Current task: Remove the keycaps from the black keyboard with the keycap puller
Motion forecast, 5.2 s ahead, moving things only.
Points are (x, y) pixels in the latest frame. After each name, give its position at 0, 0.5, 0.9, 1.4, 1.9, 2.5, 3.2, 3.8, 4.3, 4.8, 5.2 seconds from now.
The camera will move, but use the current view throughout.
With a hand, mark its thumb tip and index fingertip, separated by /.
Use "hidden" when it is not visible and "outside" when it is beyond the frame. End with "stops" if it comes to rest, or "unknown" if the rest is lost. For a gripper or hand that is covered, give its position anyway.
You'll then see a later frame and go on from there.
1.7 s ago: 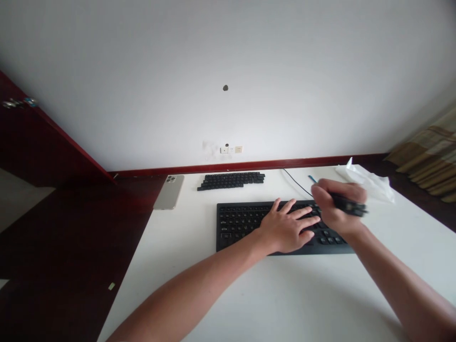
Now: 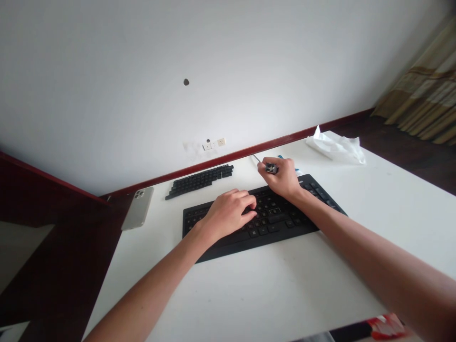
black keycap puller: (271, 168) (271, 168) (270, 169) (268, 170) (268, 170) (269, 169) (276, 164) (273, 162) (278, 158) (287, 164) (285, 168)
small black keycap: (251, 208) (228, 187) (215, 183) (213, 181) (211, 179) (217, 176) hidden hidden hidden hidden hidden
left hand: (256, 213)/(253, 211) (230, 190)/(231, 189) (216, 186)/(219, 183) (214, 183)/(216, 183) (214, 183)/(216, 179) (275, 257)/(269, 197) (252, 237)/(251, 185) (240, 215)/(243, 183) (276, 265)/(274, 232) (285, 278)/(291, 260) (285, 278)/(292, 259)
right hand: (260, 166)/(273, 174) (260, 166)/(273, 175) (259, 168)/(272, 175) (258, 169)/(270, 176) (257, 169)/(270, 176) (257, 166)/(271, 175) (261, 162)/(275, 172) (259, 154)/(264, 170) (261, 155)/(270, 167) (271, 163)/(285, 176) (267, 167)/(284, 179)

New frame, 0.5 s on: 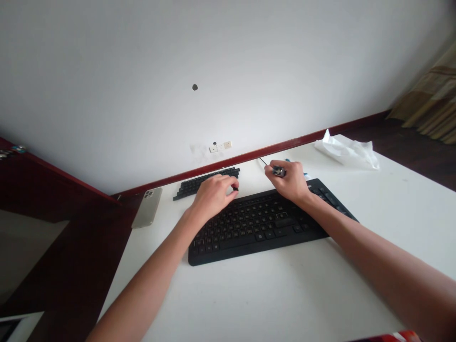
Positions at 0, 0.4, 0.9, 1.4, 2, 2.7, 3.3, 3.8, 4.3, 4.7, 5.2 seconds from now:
black keycap puller: (279, 172) (277, 173) (276, 174) (275, 174) (276, 173) (283, 168) (281, 165) (286, 162) (295, 168) (293, 172) (284, 177)
small black keycap: (234, 189) (221, 185) (220, 184) (218, 181) (223, 178) hidden hidden hidden hidden hidden hidden
left hand: (237, 192)/(238, 192) (222, 188)/(225, 185) (221, 186)/(222, 185) (221, 185)/(222, 181) (282, 263)/(276, 201) (258, 241)/(258, 188) (247, 218)/(249, 186) (282, 270)/(281, 236) (292, 285)/(298, 266) (291, 285)/(299, 266) (290, 282)/(294, 252)
right hand: (267, 169)/(280, 179) (266, 171)/(279, 179) (265, 172)/(277, 180) (264, 172)/(277, 180) (264, 170)/(278, 179) (268, 165)/(283, 176) (266, 158)/(271, 173) (269, 159)/(277, 170) (278, 167)/(293, 180) (274, 170)/(292, 183) (265, 172)/(285, 186)

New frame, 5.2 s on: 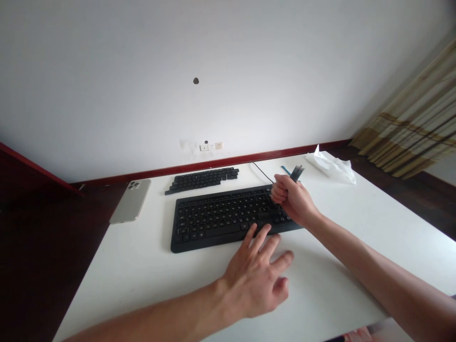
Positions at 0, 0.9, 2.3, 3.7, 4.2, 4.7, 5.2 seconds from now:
left hand: (291, 282)/(293, 252) (260, 235)/(272, 211) (270, 216)/(268, 215) stops
right hand: (273, 173)/(289, 189) (271, 180)/(287, 196) (276, 177)/(288, 196) (272, 199)/(280, 206) unknown

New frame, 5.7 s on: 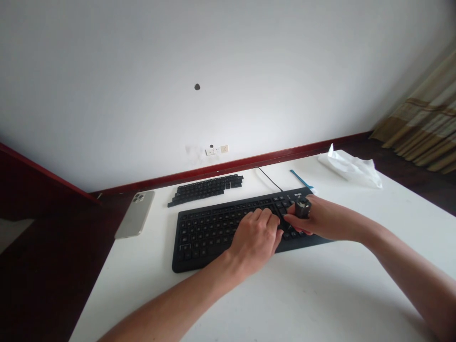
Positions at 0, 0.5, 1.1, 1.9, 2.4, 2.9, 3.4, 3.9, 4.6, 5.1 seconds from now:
black keycap puller: (301, 209) (304, 208) (299, 199) (305, 206) (296, 207) (288, 211) (284, 216) (283, 210) (297, 202) (312, 203)
right hand: (284, 218)/(303, 231) (285, 219)/(305, 229) (285, 222)/(303, 234) (286, 219)/(303, 229) (288, 226)/(304, 237) (286, 223)/(306, 235) (289, 224)/(301, 234) (285, 221)/(297, 227) (277, 205)/(287, 220) (285, 198)/(301, 220)

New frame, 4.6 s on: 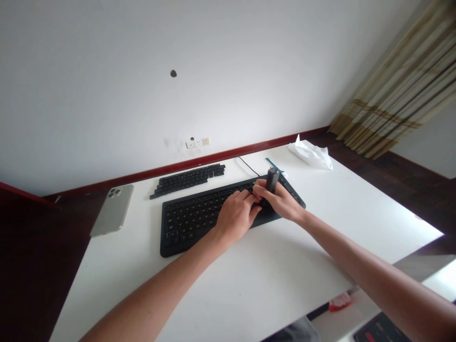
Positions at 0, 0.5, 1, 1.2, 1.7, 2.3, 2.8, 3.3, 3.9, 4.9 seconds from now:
black keycap puller: (271, 182) (282, 182) (288, 186) (293, 184) (281, 182) (286, 174) (286, 180) (285, 183) (287, 181) (288, 185)
left hand: (259, 208)/(259, 203) (258, 208)/(257, 208) (260, 209)/(258, 197) (261, 209)/(263, 192) (259, 209)/(257, 204) stops
right hand: (255, 186)/(263, 198) (261, 180)/(274, 197) (266, 182)/(278, 200) (269, 181)/(280, 198) (262, 179)/(265, 191) (268, 165)/(280, 182) (270, 170)/(280, 190) (271, 171)/(279, 191) (270, 172)/(279, 191) (270, 175)/(281, 195)

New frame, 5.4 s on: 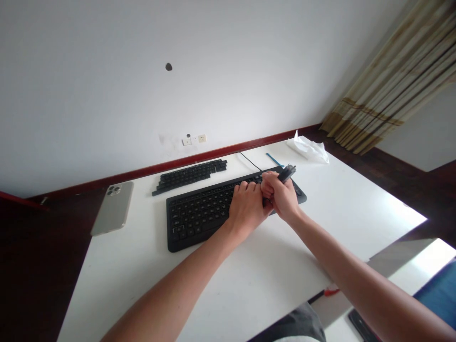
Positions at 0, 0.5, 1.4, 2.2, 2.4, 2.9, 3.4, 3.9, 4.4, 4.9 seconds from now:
black keycap puller: (282, 177) (286, 176) (291, 146) (282, 156) (270, 159) (272, 176) (270, 183) (286, 157) (276, 158) (274, 166)
long black keycap: hidden hidden hidden (248, 184) (245, 183) (254, 191) (245, 191) (253, 197) (251, 188) (250, 193)
left hand: (269, 200)/(263, 197) (271, 200)/(264, 182) (261, 203)/(258, 196) (252, 185)/(252, 184) (248, 184)/(251, 184) (249, 191)/(256, 194) (257, 195)/(252, 197) (257, 201)/(260, 197) (260, 188)/(256, 187) (258, 193)/(260, 195)
right hand: (262, 172)/(276, 188) (263, 172)/(276, 191) (274, 142)/(286, 159) (269, 153)/(284, 164) (260, 161)/(275, 169) (265, 191)/(270, 191) (267, 198)/(267, 199) (270, 166)/(278, 176) (268, 153)/(275, 169) (263, 154)/(261, 167)

